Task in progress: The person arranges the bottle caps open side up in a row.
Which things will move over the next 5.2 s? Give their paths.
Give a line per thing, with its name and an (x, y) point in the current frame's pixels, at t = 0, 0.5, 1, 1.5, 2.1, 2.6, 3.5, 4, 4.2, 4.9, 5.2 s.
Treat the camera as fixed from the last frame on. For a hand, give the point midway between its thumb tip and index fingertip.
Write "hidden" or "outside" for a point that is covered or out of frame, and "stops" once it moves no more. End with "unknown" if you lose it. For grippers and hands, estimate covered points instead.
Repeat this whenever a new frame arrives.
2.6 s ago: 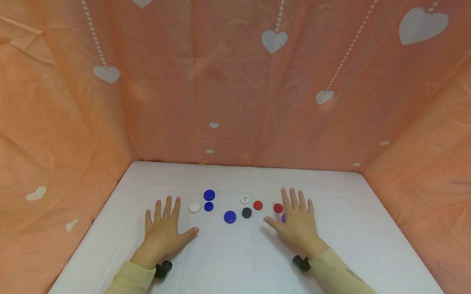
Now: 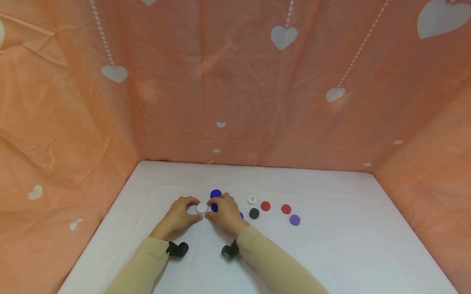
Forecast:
white bottle cap: (202, 208) (203, 207) (208, 209) (207, 210) (206, 209) (200, 217) stops
left hand: (197, 211) (200, 210) (205, 212) (202, 212) (198, 210) (191, 214) (192, 223) (192, 219) (190, 218) (208, 213) (223, 217)
right hand: (204, 210) (204, 209) (209, 210) (209, 212) (208, 213) (201, 216) (199, 225) (200, 223) (200, 223) (227, 221) (236, 217)

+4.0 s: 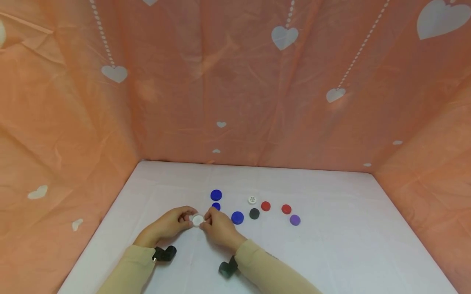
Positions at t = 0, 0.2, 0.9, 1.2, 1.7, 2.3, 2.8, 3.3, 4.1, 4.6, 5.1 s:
large blue bottle cap: (237, 218) (237, 218) (237, 218) (237, 218) (237, 218) (238, 218) (237, 220) (235, 213) (227, 215) (225, 215) (219, 214)
left hand: (192, 219) (191, 219) (208, 214) (223, 217) (231, 218) (232, 221) (232, 223) (230, 215) (221, 218) (218, 216) (213, 214)
right hand: (200, 224) (200, 223) (227, 222) (236, 217) (237, 217) (237, 221) (236, 222) (235, 216) (226, 215) (223, 215) (220, 214)

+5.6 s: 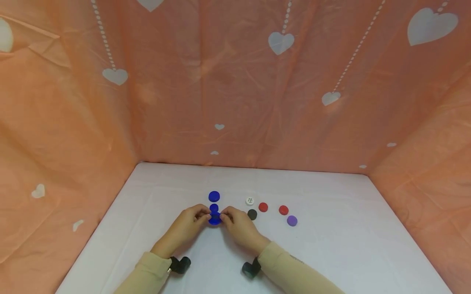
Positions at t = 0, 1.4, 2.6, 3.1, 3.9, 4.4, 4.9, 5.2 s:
left hand: (208, 216) (206, 224) (207, 210) (211, 209) (213, 204) (213, 210) stops
right hand: (217, 217) (212, 224) (215, 212) (217, 210) (217, 205) (217, 211) stops

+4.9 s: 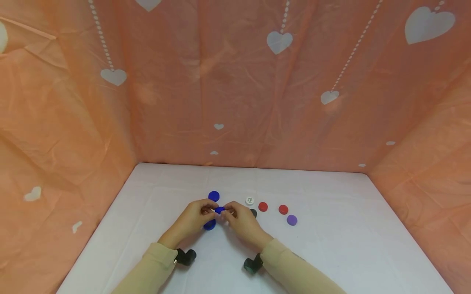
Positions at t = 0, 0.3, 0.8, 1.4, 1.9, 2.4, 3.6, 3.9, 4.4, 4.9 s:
small blue bottle cap: (219, 210) (220, 210) (220, 211) (219, 209) (219, 210) (220, 214) (219, 223) stops
left hand: (214, 212) (216, 211) (215, 208) (213, 208) (214, 211) (215, 216) (215, 226) (215, 224) (208, 198) (208, 201)
right hand: (220, 211) (220, 211) (221, 213) (219, 210) (219, 211) (219, 215) (220, 226) (220, 224) (218, 199) (216, 199)

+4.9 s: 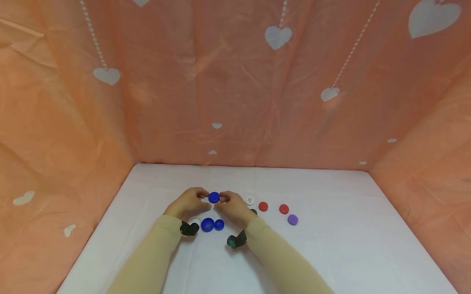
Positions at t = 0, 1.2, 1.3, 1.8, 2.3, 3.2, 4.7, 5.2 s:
medium blue bottle cap: (214, 198) (212, 200) (212, 200) (213, 199) (219, 197) (229, 210) (231, 210) (231, 214)
left hand: (207, 202) (206, 203) (206, 203) (207, 201) (214, 200) (224, 211) stops
right hand: (215, 200) (212, 201) (213, 200) (212, 201) (218, 199) (229, 213) (233, 211) (231, 215)

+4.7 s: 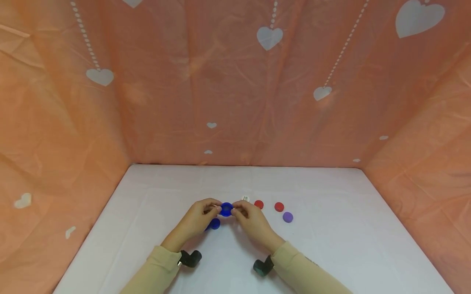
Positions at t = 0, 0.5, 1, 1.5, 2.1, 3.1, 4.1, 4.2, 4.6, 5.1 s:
medium blue bottle cap: (226, 209) (227, 212) (227, 215) (227, 221) (226, 224) (227, 223) hidden hidden hidden hidden
left hand: (219, 207) (220, 210) (222, 217) (222, 225) (220, 226) (232, 218) (242, 216) stops
right hand: (228, 209) (226, 214) (226, 216) (227, 223) (226, 225) (247, 214) (248, 215) (248, 215) (248, 214) (244, 214)

